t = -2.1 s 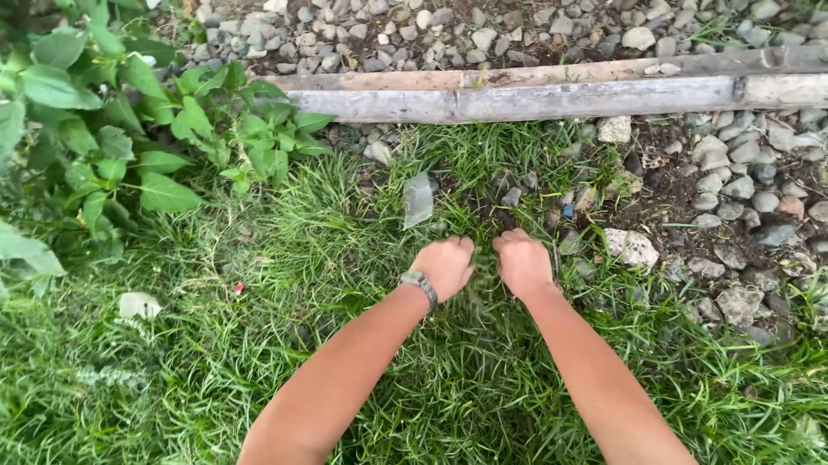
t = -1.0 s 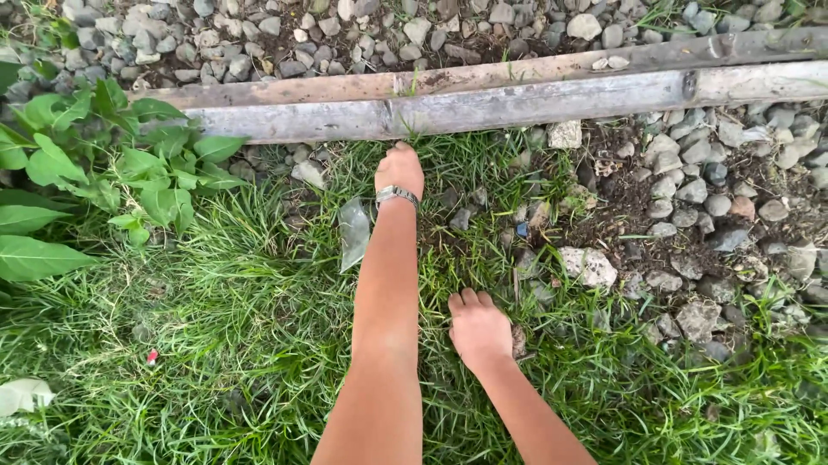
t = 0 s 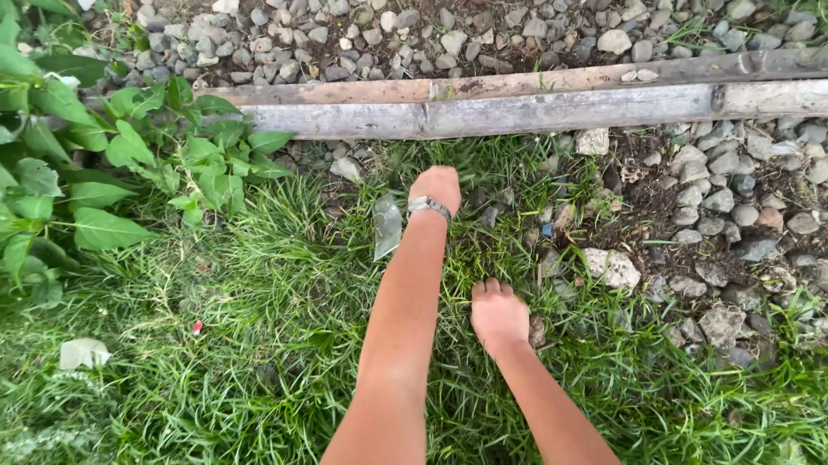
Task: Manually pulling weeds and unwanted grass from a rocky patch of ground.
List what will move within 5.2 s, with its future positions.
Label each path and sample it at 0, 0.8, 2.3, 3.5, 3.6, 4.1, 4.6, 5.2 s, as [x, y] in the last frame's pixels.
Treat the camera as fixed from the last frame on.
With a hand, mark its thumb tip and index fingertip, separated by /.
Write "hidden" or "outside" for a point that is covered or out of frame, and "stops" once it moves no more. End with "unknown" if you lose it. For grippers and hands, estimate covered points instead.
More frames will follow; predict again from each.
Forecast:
bunch of pulled grass: hidden hidden [545, 230] [533, 237] [532, 197] [508, 187] [524, 244] [498, 325]
left hand: [446, 184]/[448, 184] [426, 266]/[423, 258] [433, 256]/[432, 246] [452, 279]/[448, 236] [451, 278]/[446, 235] [448, 276]/[446, 232] [450, 273]/[447, 229] [479, 284]/[465, 254]
right hand: [488, 303]/[486, 297] [480, 192]/[480, 187] [530, 262]/[536, 262] [520, 237]/[533, 241] [535, 209]/[544, 196] [512, 189]/[504, 184] [523, 251]/[510, 250] [522, 301]/[512, 295]

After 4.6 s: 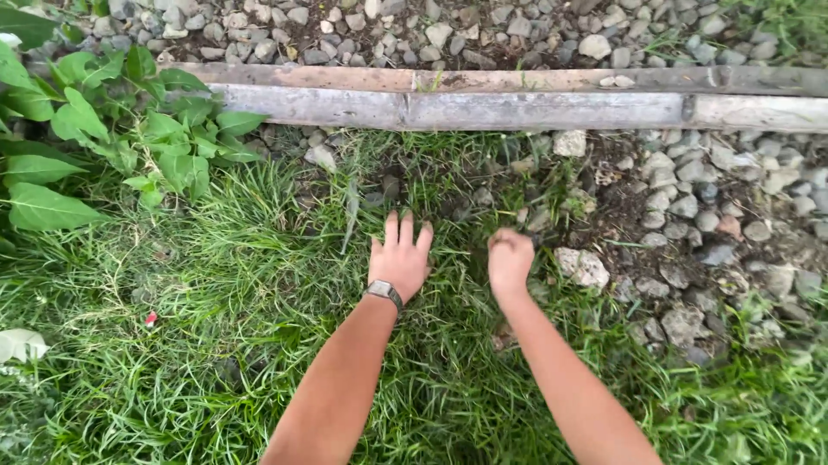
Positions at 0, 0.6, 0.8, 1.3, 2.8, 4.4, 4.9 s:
bunch of pulled grass: [502, 240] [475, 318] [513, 286] [538, 314] hidden hidden hidden
left hand: [429, 266]/[428, 222] [459, 277]/[446, 246] [515, 312]/[496, 282] [531, 366]/[508, 252] [380, 286]/[376, 283] [477, 206]/[471, 197] [802, 352]/[792, 357]
right hand: [500, 248]/[489, 246] [499, 295]/[489, 289] [515, 289]/[479, 276] [557, 300]/[531, 284] unknown

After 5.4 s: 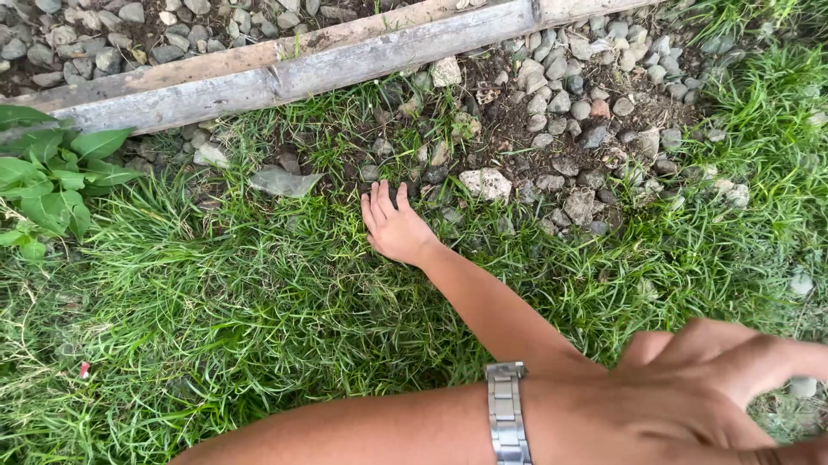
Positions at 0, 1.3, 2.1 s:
grass clump with soil and roots: [331, 155] [311, 118] [298, 142]
left hand: [747, 453]/outside [342, 149]/[329, 125] [292, 166]/[288, 168]
right hand: [368, 234]/[367, 192] [358, 155]/[344, 127] [354, 168]/[350, 140]

